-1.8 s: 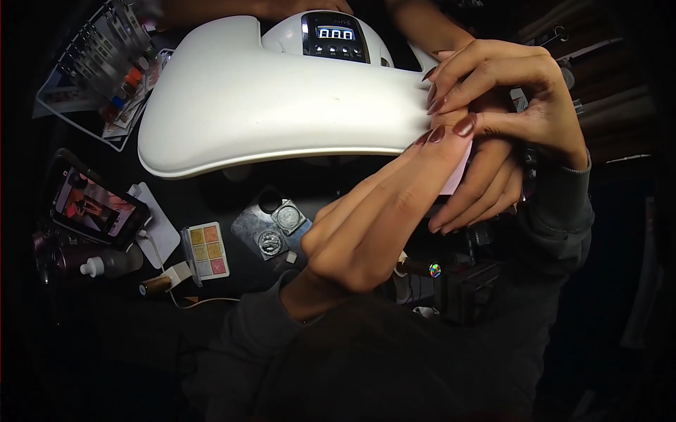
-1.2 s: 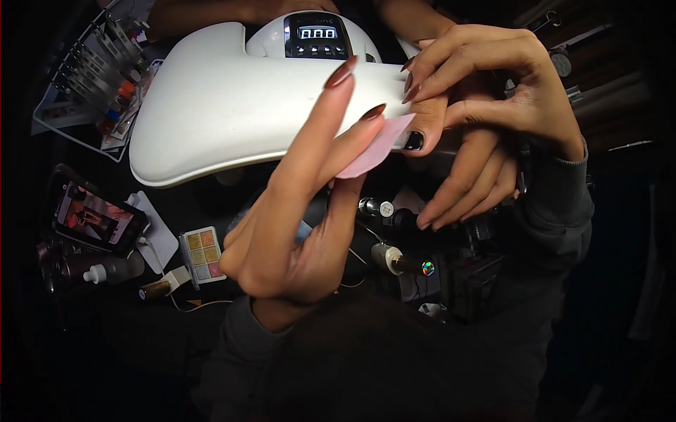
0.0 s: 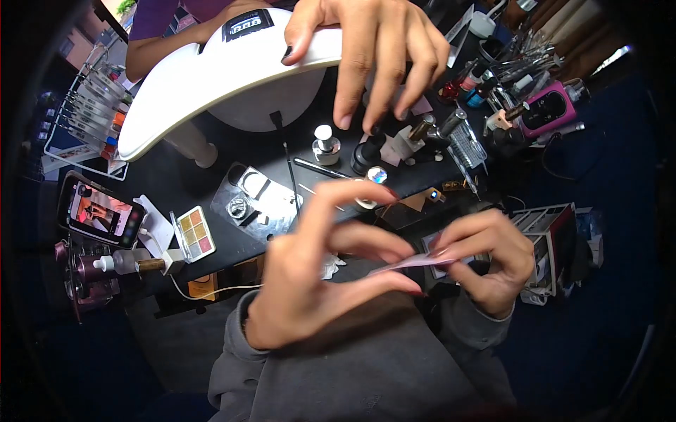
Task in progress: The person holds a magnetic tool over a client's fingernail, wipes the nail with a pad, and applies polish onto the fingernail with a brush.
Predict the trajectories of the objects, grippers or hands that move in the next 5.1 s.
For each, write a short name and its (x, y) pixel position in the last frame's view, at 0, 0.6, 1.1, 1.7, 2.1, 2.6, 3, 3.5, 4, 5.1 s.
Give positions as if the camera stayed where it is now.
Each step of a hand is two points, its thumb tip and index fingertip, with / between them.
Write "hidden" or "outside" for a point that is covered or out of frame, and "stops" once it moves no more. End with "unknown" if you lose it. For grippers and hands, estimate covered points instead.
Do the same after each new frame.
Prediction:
pink wipe pad: (416, 261) (405, 172) (415, 163) stops
polish brush with black cap: (373, 142) (373, 142) (373, 142) hidden hidden hidden hidden (388, 152) (406, 166) (447, 173)
left hand: (402, 269)/(363, 189) (342, 104)/(346, 72) (428, 81)/(398, 84) (385, 65)/(378, 76) (392, 68)/(385, 75) (382, 65)/(384, 69) (373, 62)/(370, 73) (399, 67)/(401, 66) (390, 66)/(396, 64) (394, 97)/(382, 98)
right hand: (441, 256)/(449, 246) (421, 179)/(430, 169) (446, 191)/(456, 173) (457, 194)/(467, 176) (458, 194)/(464, 176) (451, 191)/(454, 174) (409, 172)/(412, 142) (373, 159)/(384, 139) (395, 169)/(397, 145) (425, 185)/(438, 154)

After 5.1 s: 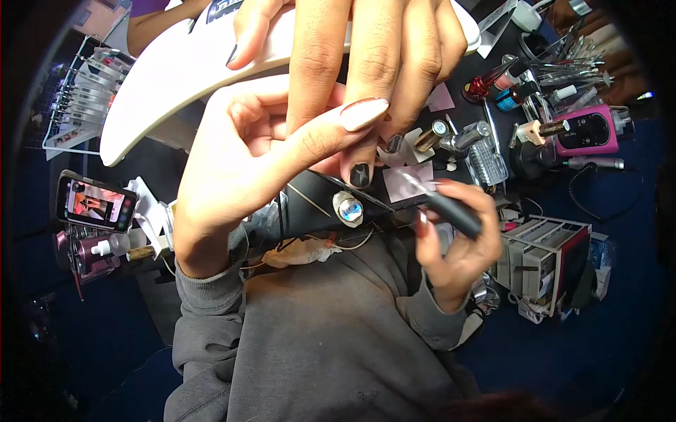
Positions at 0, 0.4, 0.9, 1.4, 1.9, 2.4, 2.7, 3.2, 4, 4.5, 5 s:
polish brush with black cap: (448, 209) (462, 266) (391, 246) (358, 225) (367, 236) (367, 241) (386, 242) (413, 238) (441, 224) (443, 228) (447, 233)
left hand: (372, 123)/(367, 110) (376, 119)/(379, 108) (380, 116)/(378, 107) (385, 121)/(386, 114) (367, 110)/(376, 109) (361, 101)/(378, 114) (380, 120)/(381, 108) (368, 109)/(365, 99) (362, 122)/(372, 118) (293, 121)/(319, 101) (255, 111)/(291, 84)
right hand: (418, 216)/(441, 182) (471, 282)/(502, 229) (430, 276)/(462, 203) (347, 250)/(389, 229) (354, 228)/(386, 230) (401, 240)/(434, 179) (401, 262)/(430, 191) (409, 250)/(386, 238) (373, 242)/(430, 217) (382, 249)/(426, 220) (394, 259)/(428, 228)

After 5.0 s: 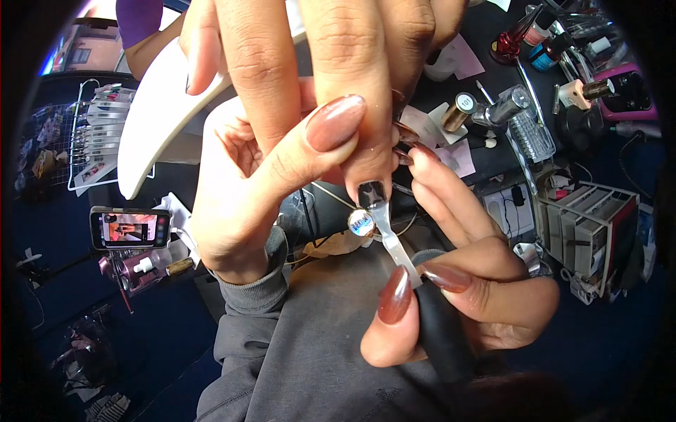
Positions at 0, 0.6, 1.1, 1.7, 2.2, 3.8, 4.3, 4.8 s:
polish brush with black cap: (436, 313) (425, 304) (424, 307) (432, 303) (418, 318) (428, 332) (452, 320) (520, 303)
left hand: (216, 141)/(272, 86) (366, 124)/(380, 105) (358, 119)/(375, 100) (363, 125)/(380, 114) (357, 123)/(376, 105) (334, 118)/(365, 114) (332, 107)/(371, 105) (316, 102)/(361, 100)
right hand: (400, 295)/(441, 261) (435, 284)/(395, 271) (378, 296)/(399, 269) (411, 255)/(412, 188) (407, 292)/(420, 265) (388, 329)/(436, 285) (428, 320)/(442, 283) (440, 373)/(536, 271)

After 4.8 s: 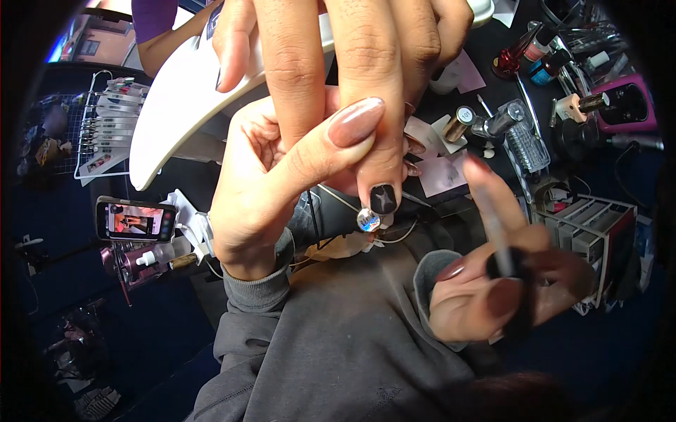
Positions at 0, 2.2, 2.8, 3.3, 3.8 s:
polish brush with black cap: (510, 281) (541, 168) (537, 167) (529, 166) (540, 168)
left hand: (344, 109)/(377, 110) (405, 45)/(441, 75) (256, 104)/(313, 148) (276, 92)/(331, 141) (290, 110)/(320, 136)
right hand: (443, 347)/(522, 253) (592, 171)/(527, 121) (577, 167)/(518, 117) (544, 147)/(511, 115) (576, 161)/(530, 114)

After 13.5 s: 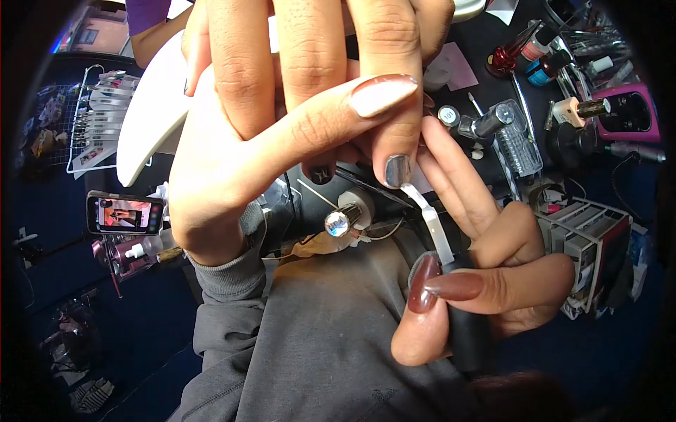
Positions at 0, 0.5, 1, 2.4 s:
polish brush with black cap: (462, 301) (453, 306) (436, 298) (447, 293)
right hand: (406, 327)/(430, 309) (402, 324)/(431, 304) (366, 286)/(400, 270) (371, 286)/(416, 276)

